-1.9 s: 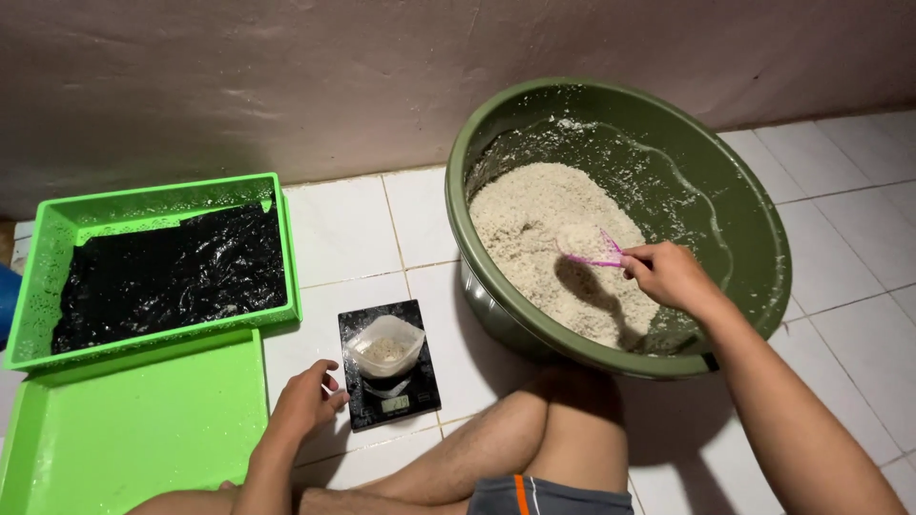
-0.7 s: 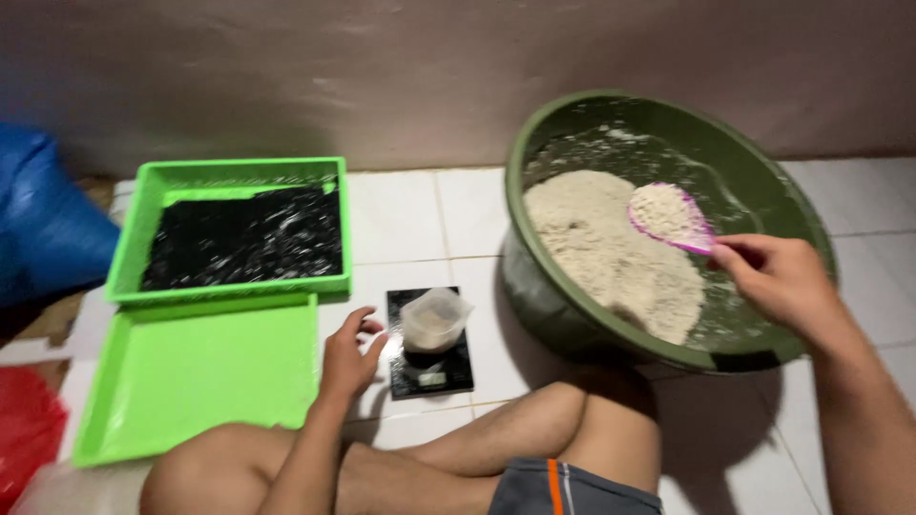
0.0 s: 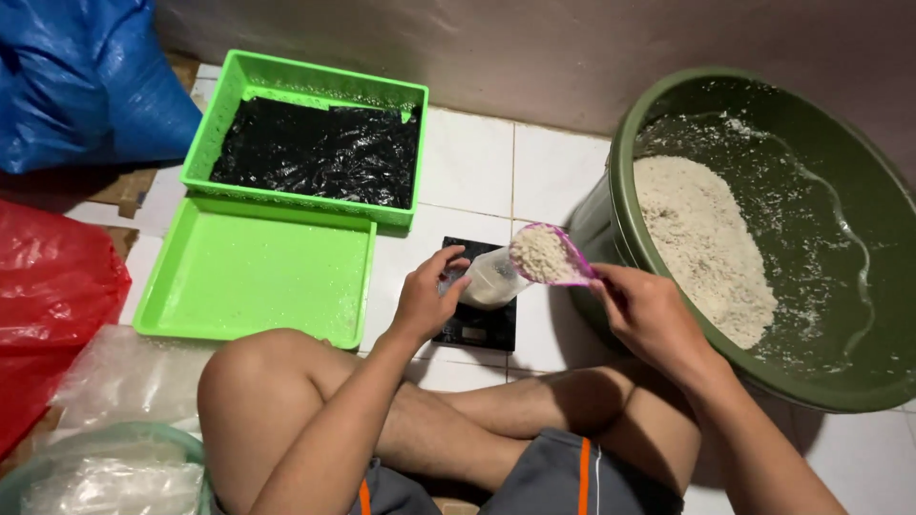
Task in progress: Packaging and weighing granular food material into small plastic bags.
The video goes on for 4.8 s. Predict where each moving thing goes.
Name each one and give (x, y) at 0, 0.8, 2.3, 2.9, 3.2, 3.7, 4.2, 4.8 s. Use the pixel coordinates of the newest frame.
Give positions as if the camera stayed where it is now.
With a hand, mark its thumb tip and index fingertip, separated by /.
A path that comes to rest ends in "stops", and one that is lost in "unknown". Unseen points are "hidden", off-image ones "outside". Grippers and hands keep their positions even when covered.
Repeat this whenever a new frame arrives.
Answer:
purple plastic scoop: (555, 259) (534, 267) (661, 233) (695, 227) (706, 237) (739, 226) (630, 246) (548, 261)
left hand: (468, 282)/(463, 250) (479, 293)/(491, 270) (457, 280)/(460, 252) (450, 278)/(448, 253) (453, 278)/(450, 253) (458, 281)/(456, 255) (470, 307)/(500, 265) (476, 299)/(499, 275)
right hand: (596, 287)/(586, 271) (580, 277)/(572, 266) (682, 248)/(671, 254) (724, 243)/(716, 250) (736, 256)/(728, 266) (774, 259)/(765, 259) (677, 292)/(668, 276) (585, 287)/(577, 276)

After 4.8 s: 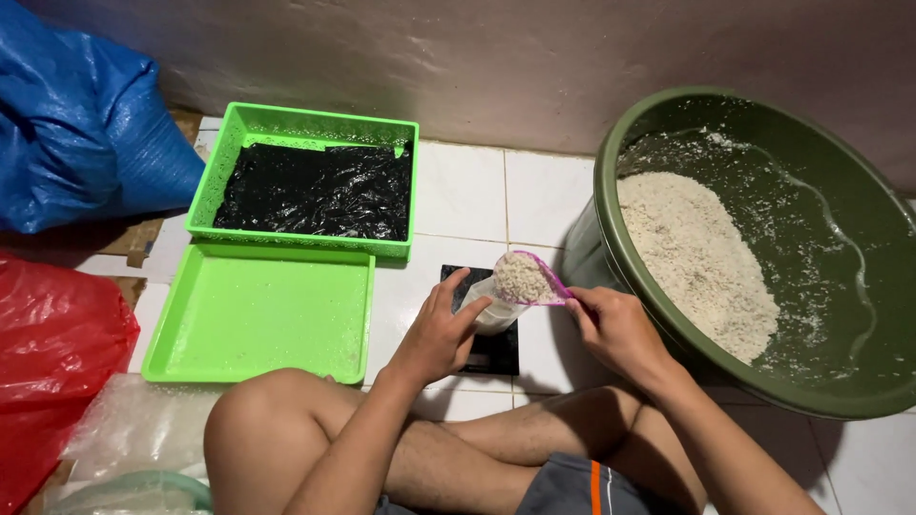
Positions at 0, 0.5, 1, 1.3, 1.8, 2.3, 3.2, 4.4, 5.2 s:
purple plastic scoop: (535, 282) (525, 290) (522, 296) (548, 287) (746, 198) (652, 225) (739, 239) (630, 252) (526, 285)
left hand: (468, 323)/(489, 299) (473, 324)/(489, 301) (469, 325)/(489, 302) (457, 324)/(488, 296) (428, 300)/(425, 259) (423, 288)/(407, 252) (432, 299)/(427, 271) (449, 312)/(449, 288) (465, 319)/(477, 297)
right hand: (573, 306)/(565, 295) (570, 309)/(560, 294) (546, 306)/(543, 299) (590, 304)/(580, 283) (795, 239)/(798, 204) (680, 234)/(671, 238) (768, 271)/(766, 258) (675, 299)/(668, 280) (565, 304)/(554, 293)

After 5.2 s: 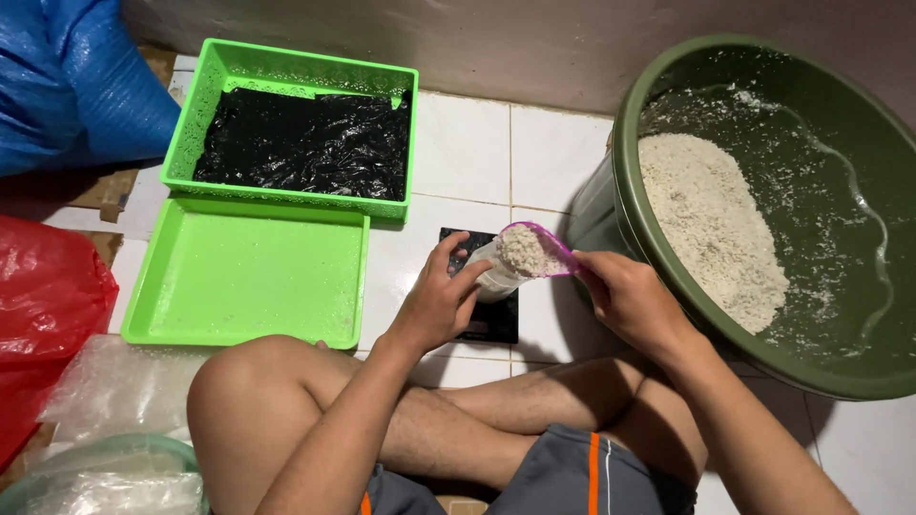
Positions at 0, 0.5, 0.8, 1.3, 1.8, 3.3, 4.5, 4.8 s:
purple plastic scoop: (542, 252) (520, 257) (520, 257) (738, 153) (732, 182) (720, 213) (692, 210) (592, 235)
left hand: (475, 286)/(488, 264) (475, 287)/(490, 264) (474, 286)/(490, 264) (445, 261)/(441, 232) (431, 275)/(424, 249) (440, 291)/(434, 266) (454, 288)/(452, 245) (466, 298)/(485, 261)
right hand: (583, 273)/(572, 261) (549, 264)/(541, 260) (553, 273)/(541, 261) (783, 202)/(791, 177) (777, 221)/(768, 211) (750, 235)/(744, 234) (740, 254)/(731, 241) (634, 275)/(625, 256)

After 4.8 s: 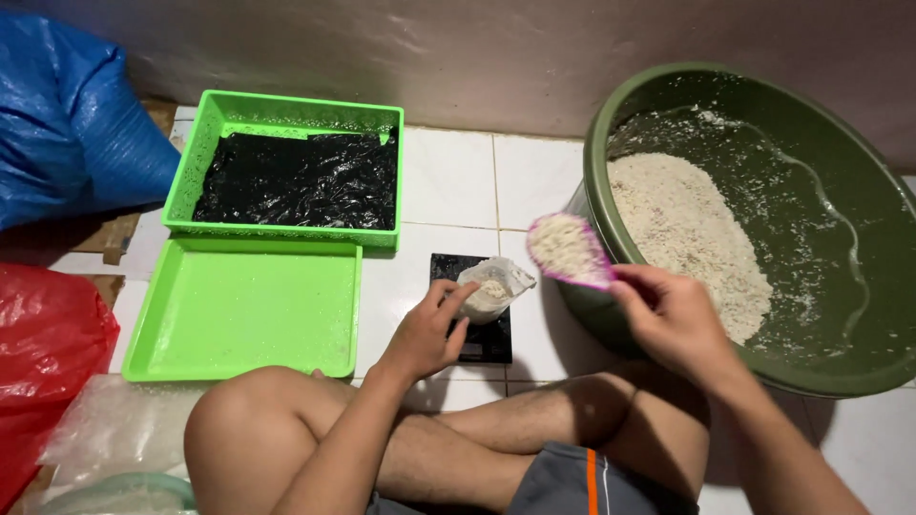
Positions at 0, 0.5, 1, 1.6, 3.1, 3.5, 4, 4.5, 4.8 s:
purple plastic scoop: (575, 255) (529, 267) (520, 273) (561, 259) (669, 242) (702, 252) (711, 262) stops
left hand: (460, 322)/(476, 284) (462, 323)/(479, 284) (458, 322)/(477, 285) (447, 304)/(450, 267) (413, 290)/(384, 259) (416, 291)/(388, 259) stops
right hand: (617, 291)/(608, 273) (568, 289)/(560, 277) (557, 297)/(545, 272) (606, 286)/(596, 262) (700, 260)/(696, 259) (737, 275)/(733, 272) (745, 284)/(741, 285) stops

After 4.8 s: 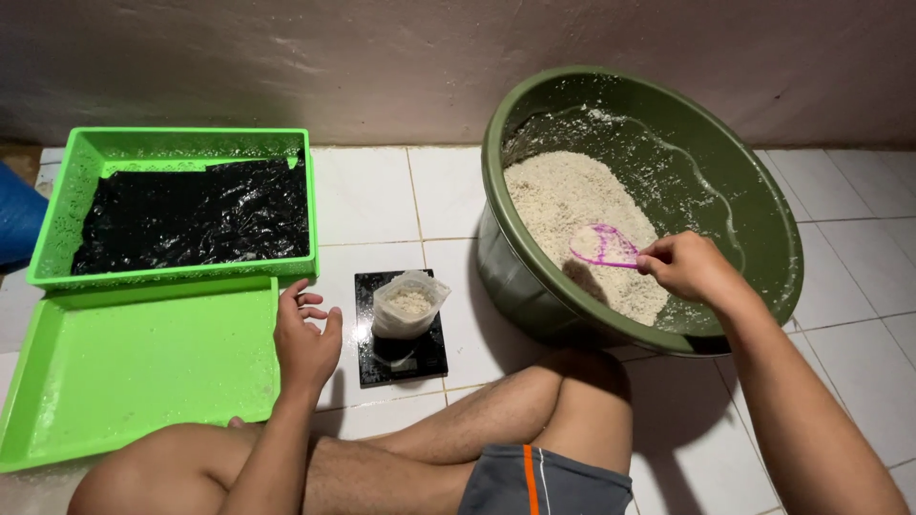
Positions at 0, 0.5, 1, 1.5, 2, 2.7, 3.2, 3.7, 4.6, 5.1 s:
purple plastic scoop: (610, 249) (612, 219) (474, 265) (438, 277) (414, 290) (556, 205) (585, 222) (573, 233) (584, 222) (588, 221)
left hand: (335, 313)/(305, 284) (336, 314)/(325, 289) (353, 322)/(352, 291) (360, 319)/(358, 292) stops
right hand: (643, 266)/(638, 266) (651, 250)/(653, 239) (518, 292)/(507, 276) (476, 294)/(469, 278) (448, 295)/(436, 284) (605, 235)/(609, 216) (627, 249)/(630, 233) (610, 252)/(609, 245) (619, 244)/(620, 244) (621, 243)/(626, 243)

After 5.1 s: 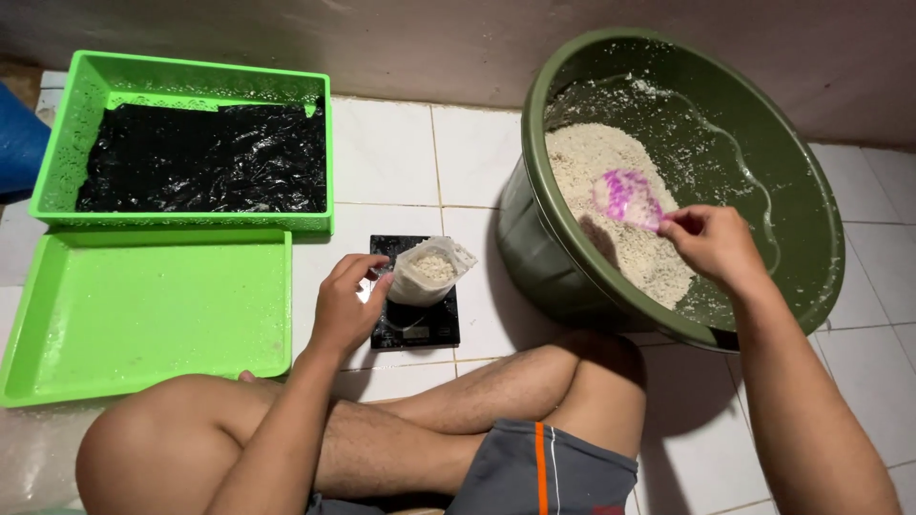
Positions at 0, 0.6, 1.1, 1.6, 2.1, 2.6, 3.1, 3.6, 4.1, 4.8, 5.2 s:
purple plastic scoop: (631, 202) (520, 238) (454, 252) (489, 236) (620, 228) (611, 236) stops
right hand: (664, 229)/(668, 229) (564, 273)/(559, 255) (503, 271)/(486, 251) (535, 266)/(527, 245) (658, 250)/(663, 220) (476, 287)/(475, 259) (458, 266)/(455, 264) (468, 270)/(465, 268) (461, 259)/(466, 229) (441, 257)/(443, 254) (445, 271)/(444, 259)

